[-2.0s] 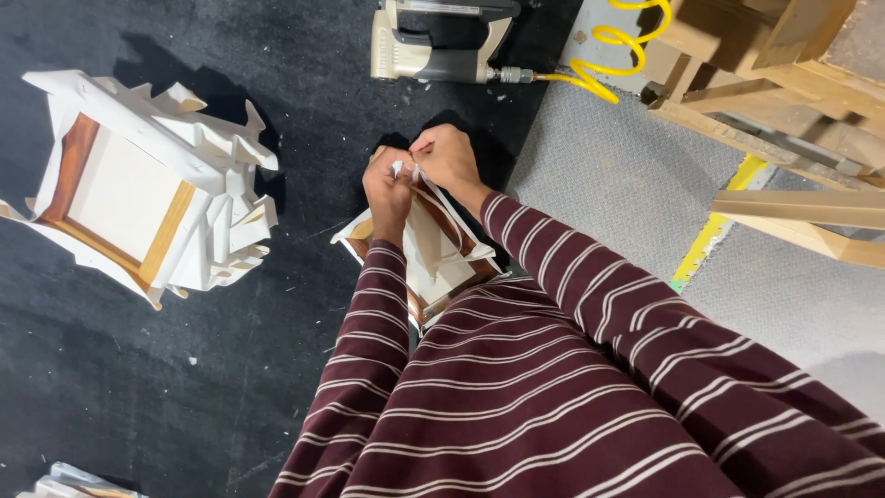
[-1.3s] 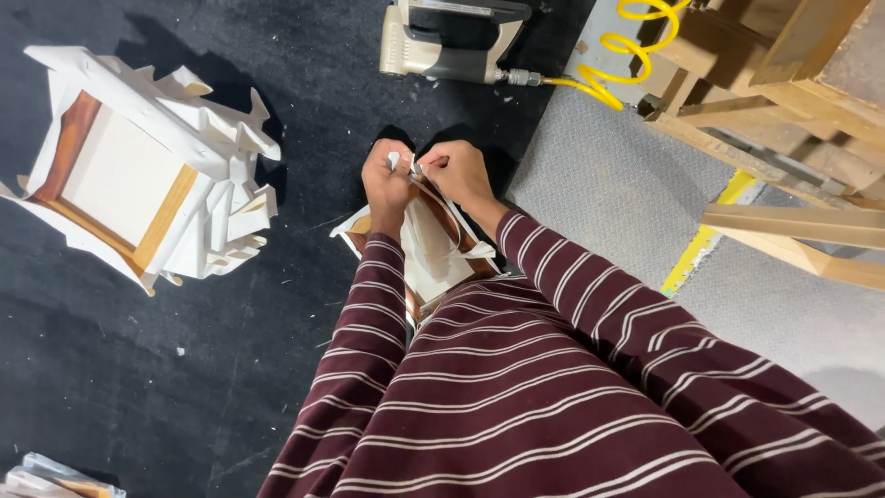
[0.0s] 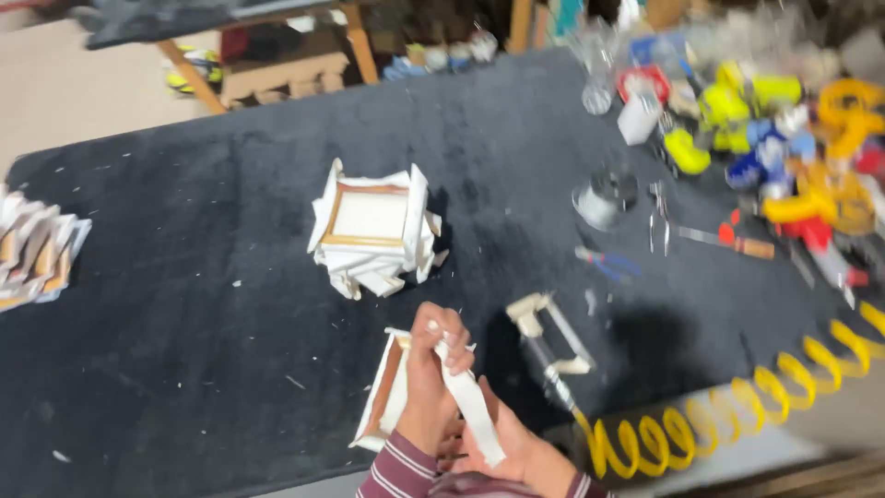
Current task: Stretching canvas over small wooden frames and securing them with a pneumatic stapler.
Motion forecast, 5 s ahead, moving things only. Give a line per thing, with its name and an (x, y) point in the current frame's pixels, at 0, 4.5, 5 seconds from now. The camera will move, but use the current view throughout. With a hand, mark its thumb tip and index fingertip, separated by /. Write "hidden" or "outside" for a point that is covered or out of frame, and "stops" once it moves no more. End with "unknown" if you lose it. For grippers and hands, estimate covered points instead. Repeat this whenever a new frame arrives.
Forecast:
small wooden frame wrapped in white canvas: (394, 393) hidden (330, 391)

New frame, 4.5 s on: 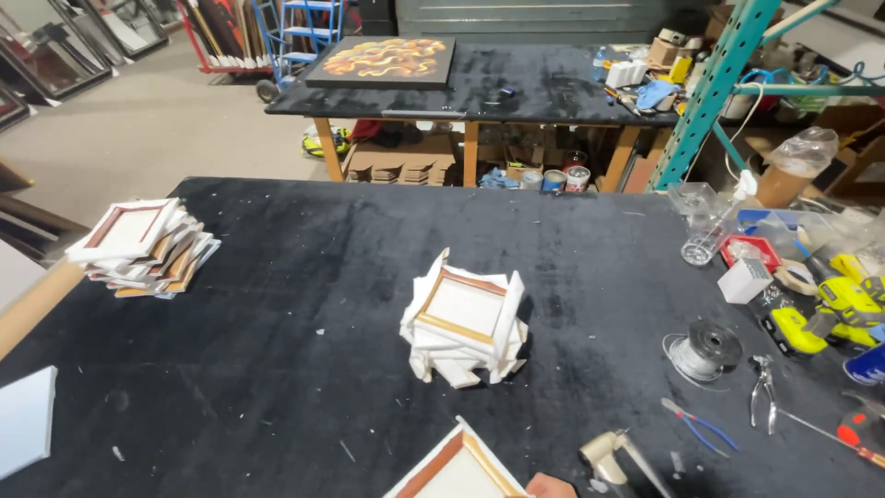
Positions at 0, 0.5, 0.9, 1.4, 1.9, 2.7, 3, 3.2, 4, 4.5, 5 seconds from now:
small wooden frame wrapped in white canvas: hidden (408, 480) (411, 479) (404, 450) (402, 453) (389, 460) (395, 458) (397, 459) (401, 461) (396, 462) (451, 457)
beige and black pneumatic stapler: (622, 465) (622, 465) (622, 465) (622, 465) (622, 465) (586, 493) outside outside outside outside outside
small cutting blade: hidden hidden hidden (486, 486) (596, 483) (601, 474) stops

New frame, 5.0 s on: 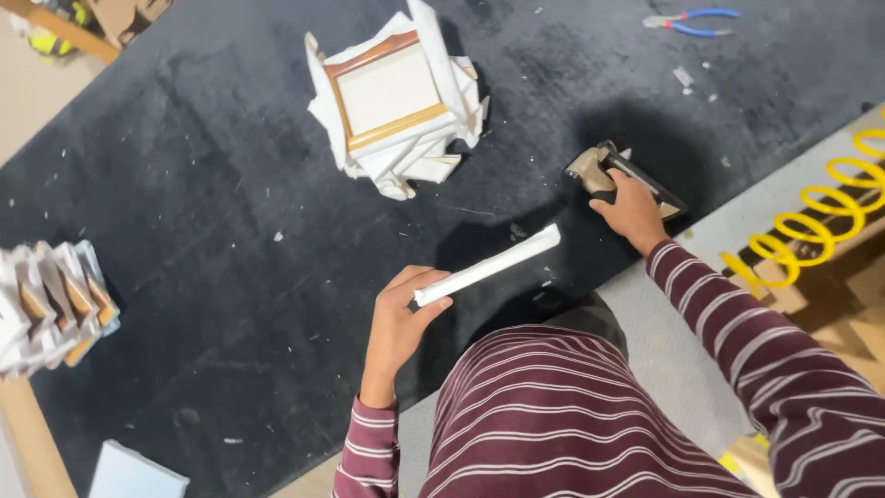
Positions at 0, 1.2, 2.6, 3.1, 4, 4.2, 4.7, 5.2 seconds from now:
small wooden frame wrapped in white canvas: (487, 266) (446, 291) (457, 314) (453, 309) (465, 295) stops
beige and black pneumatic stapler: (622, 183) (608, 186) (608, 186) (601, 199) (610, 275) (607, 275) (624, 278) (635, 279)
left hand: (453, 296)/(452, 278) (504, 255)/(496, 253) (526, 268)/(526, 267) (532, 270)/(527, 266) (524, 272)/(524, 255) (526, 266)/(526, 256) (524, 262)/(525, 266) (525, 261)/(525, 258)
right hand: (591, 201)/(608, 170) (503, 249)/(505, 248) (571, 225)/(581, 198) (582, 211)/(596, 196) (610, 260)/(613, 292) (609, 259)/(613, 292) (636, 255)/(635, 293) (650, 258)/(647, 295)

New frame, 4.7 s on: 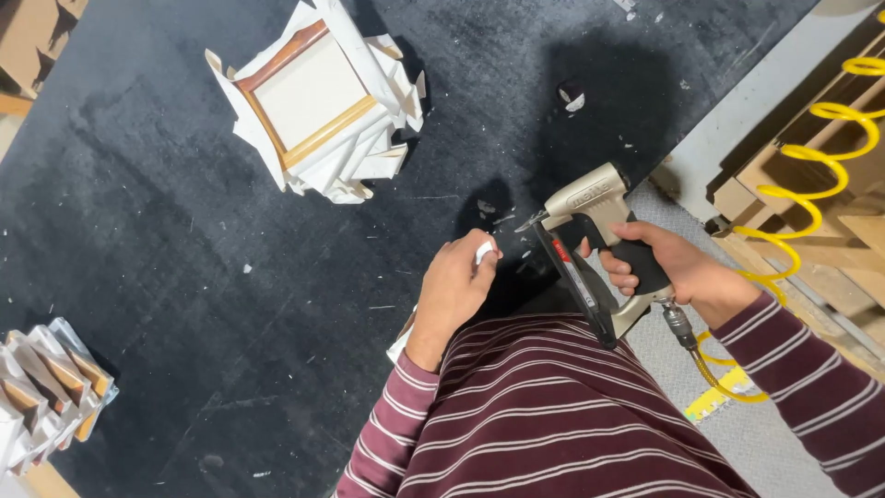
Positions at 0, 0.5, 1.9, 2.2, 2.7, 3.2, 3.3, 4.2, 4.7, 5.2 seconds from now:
small wooden frame wrapped in white canvas: (440, 302) (437, 303) (439, 303) (440, 303) (441, 300) (459, 278) (456, 280) (424, 305) (422, 312) (424, 315)
beige and black pneumatic stapler: (597, 252) (610, 247) (570, 260) (568, 261) (560, 261) (580, 152) (578, 147) (561, 148) stops
left hand: (493, 254)/(496, 257) (494, 252)/(494, 249) (497, 267)/(487, 249) (497, 266)/(488, 247) (487, 266)/(477, 244) (413, 317)/(417, 296) (405, 325)/(406, 303) (354, 333)/(369, 314) (486, 270)/(477, 264) (491, 270)/(482, 266)
right hand: (608, 219)/(614, 260) (623, 217)/(628, 257) (579, 238)/(587, 265) (571, 237)/(591, 268) (564, 239)/(573, 268) (564, 183)/(569, 142) (564, 176)/(565, 134) (480, 263)/(479, 257) (491, 255)/(491, 249) (485, 258)/(488, 258)

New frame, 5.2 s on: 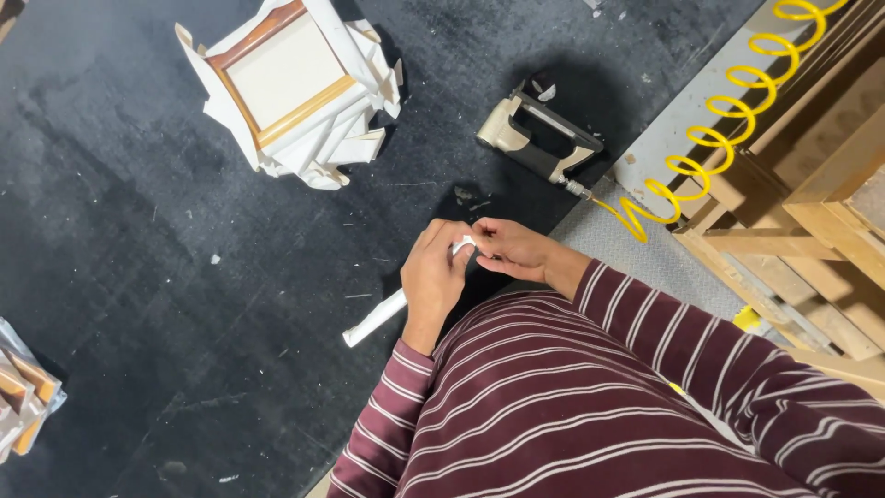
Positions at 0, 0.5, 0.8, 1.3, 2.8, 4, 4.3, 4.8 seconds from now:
small wooden frame wrapped in white canvas: (408, 293) (407, 288) (410, 290) (409, 297) (412, 312) stops
beige and black pneumatic stapler: (539, 134) (539, 134) (539, 134) (539, 134) (535, 133) (541, 238) stops
left hand: (475, 245)/(467, 241) (471, 242)/(473, 236) (478, 240)/(482, 243) (482, 244)/(486, 232) (469, 247)/(460, 249) (479, 253)/(468, 247) stops
right hand: (468, 239)/(471, 239) (473, 243)/(468, 234) (474, 244)/(470, 242) (473, 246)/(480, 252) (522, 175)/(521, 127) (531, 215)/(537, 247) stops

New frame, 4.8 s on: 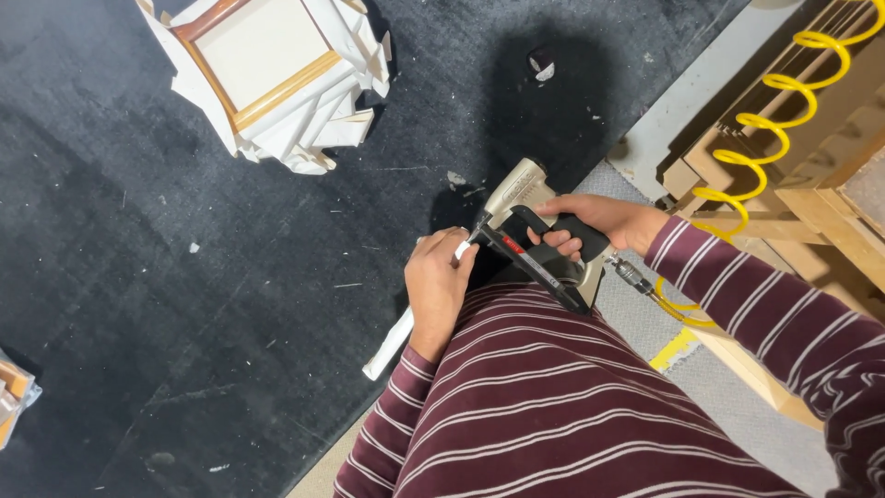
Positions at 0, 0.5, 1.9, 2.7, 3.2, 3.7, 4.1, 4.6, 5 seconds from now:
small wooden frame wrapped in white canvas: (413, 311) (408, 306) (384, 258) (402, 269) (404, 266) (394, 270) (396, 262) stops
beige and black pneumatic stapler: (542, 232) (542, 219) (519, 126) (519, 126) (519, 126) (524, 123) (550, 191) (546, 214) (542, 215)
left hand: (477, 245)/(468, 237) (462, 254)/(450, 240) (420, 221)/(415, 192) (457, 232)/(456, 198) (462, 227)/(469, 227) (467, 220)/(459, 218) (467, 219)/(455, 209) stops
right hand: (534, 208)/(536, 240) (527, 198)/(543, 218) (443, 200)/(462, 209) (467, 227)/(471, 234) (473, 234)/(483, 233) (521, 164)/(516, 117) (554, 165)/(558, 195) (559, 180)/(574, 223) (556, 181)/(573, 223)

